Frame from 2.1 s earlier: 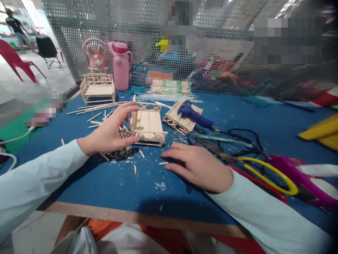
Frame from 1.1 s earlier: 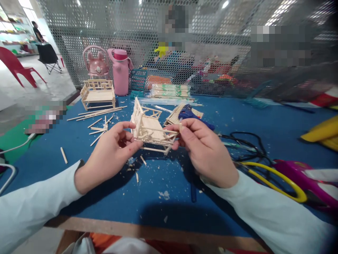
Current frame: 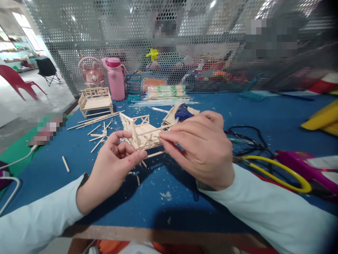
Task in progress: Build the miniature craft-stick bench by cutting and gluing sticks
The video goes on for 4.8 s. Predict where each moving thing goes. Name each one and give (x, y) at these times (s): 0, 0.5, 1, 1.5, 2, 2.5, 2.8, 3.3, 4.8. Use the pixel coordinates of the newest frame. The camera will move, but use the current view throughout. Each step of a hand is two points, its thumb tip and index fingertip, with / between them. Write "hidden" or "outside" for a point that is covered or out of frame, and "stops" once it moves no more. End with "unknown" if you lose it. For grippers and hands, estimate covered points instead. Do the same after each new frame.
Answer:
short wooden stick piece: (160, 134) (159, 135) (167, 130) (157, 139) (160, 135) (159, 132) (204, 95) (163, 134) (159, 143)
right hand: (163, 136)/(159, 138) (163, 137)/(160, 140) (169, 133)/(165, 135) (163, 140)/(160, 143) (164, 136)/(160, 138) (163, 133)/(161, 134) (204, 106)/(199, 106) (171, 140)/(161, 140) (166, 143)/(158, 146)

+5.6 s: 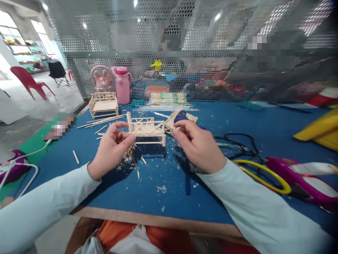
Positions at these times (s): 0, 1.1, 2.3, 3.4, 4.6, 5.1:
miniature craft-stick bench: (147, 131) (146, 128) (145, 126) (156, 120) (151, 135) (151, 135)
left hand: (137, 137)/(130, 127) (135, 135)/(131, 133) (124, 124)/(120, 122) (133, 145)/(133, 142) (116, 133)/(119, 130) (124, 147)/(126, 144)
right hand: (172, 133)/(172, 129) (159, 144)/(158, 147) (170, 135)/(165, 130) (172, 135)/(164, 141) (175, 129)/(176, 143) (184, 131)/(184, 128)

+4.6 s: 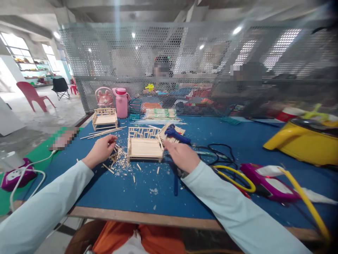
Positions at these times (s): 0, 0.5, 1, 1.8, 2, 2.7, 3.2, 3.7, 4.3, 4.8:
left hand: (115, 143)/(118, 140) (122, 155)/(123, 153) (131, 158)/(125, 161) (129, 125)/(128, 121) (129, 115)/(130, 117) (104, 134)/(103, 131) (105, 133)/(104, 134) (105, 132)/(104, 137) (110, 132)/(108, 135) (99, 135)/(97, 132)
right hand: (164, 140)/(166, 152) (173, 143)/(173, 140) (167, 158)/(163, 159) (147, 137)/(144, 136) (145, 135)/(145, 135) (162, 144)/(159, 141) (164, 147)/(160, 144) (163, 147)/(160, 145) (165, 145)/(162, 141) (165, 145)/(162, 142)

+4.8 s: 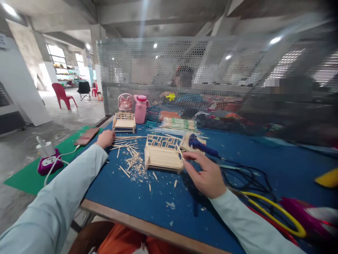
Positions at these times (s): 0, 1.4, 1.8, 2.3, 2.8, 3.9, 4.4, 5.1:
long wooden stick: (129, 138) (161, 137) (161, 136) (162, 136) (161, 136) (162, 134) (166, 135) (187, 148)
blue-handled cutting pliers: (196, 199) (196, 199) (196, 199) (196, 199) (196, 199) (196, 199) (196, 199) (206, 186)
left hand: (116, 137)/(115, 134) (154, 135)/(152, 135) (154, 134)/(152, 135) (154, 134)/(152, 137) (149, 128)/(151, 134) (156, 133)/(155, 124) (159, 138)/(157, 140) (168, 150)/(170, 151)
right hand: (186, 159)/(183, 155) (173, 137)/(169, 137) (172, 137)/(168, 138) (175, 138)/(171, 138) (174, 138)/(170, 139) (169, 135)/(167, 136) (172, 134)/(169, 126) (208, 197)/(210, 206)

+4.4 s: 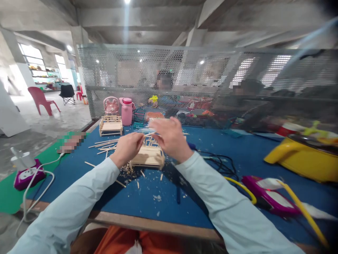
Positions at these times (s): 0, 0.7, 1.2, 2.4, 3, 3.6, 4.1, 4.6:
long wooden stick: (149, 134) (167, 143) (179, 149) (169, 141) (173, 141) (151, 144) (157, 135) (145, 134)
blue-handled cutting pliers: (178, 186) (186, 175) (189, 146) (176, 161) (177, 162) (181, 177) (182, 183) (182, 183)
left hand: (144, 137)/(143, 140) (152, 147)/(154, 148) (167, 158)/(166, 169) (160, 150)/(157, 159) (164, 151)/(158, 164) (149, 146)/(152, 137) (154, 138)/(157, 130) (133, 127)/(136, 133)
right hand: (154, 132)/(151, 126) (188, 185)/(190, 192) (203, 159)/(197, 158) (186, 178)/(168, 150) (181, 178)/(171, 153) (180, 182)/(187, 168) (161, 138)/(158, 139) (155, 134)/(154, 137)

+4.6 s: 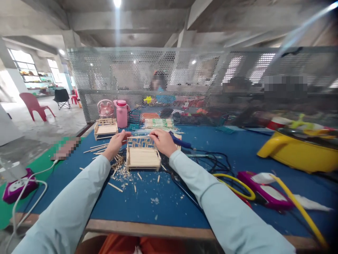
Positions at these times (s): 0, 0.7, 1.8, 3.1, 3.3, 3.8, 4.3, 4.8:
long wooden stick: (140, 136) (143, 138) (142, 136) (140, 136) (142, 137) (143, 135) (147, 138) (165, 167)
left hand: (128, 130)/(132, 135) (136, 136)/(135, 138) (135, 137)/(133, 137) (125, 133)/(130, 133) (132, 136)/(132, 135) (135, 137)/(133, 138) (143, 142)/(147, 139) (160, 168)/(164, 169)
right hand: (151, 135)/(149, 139) (154, 137)/(151, 137) (152, 138)/(151, 140) (152, 138)/(151, 140) (151, 138)/(151, 140) (155, 134)/(152, 135) (149, 139)/(147, 140) (186, 186)/(188, 192)

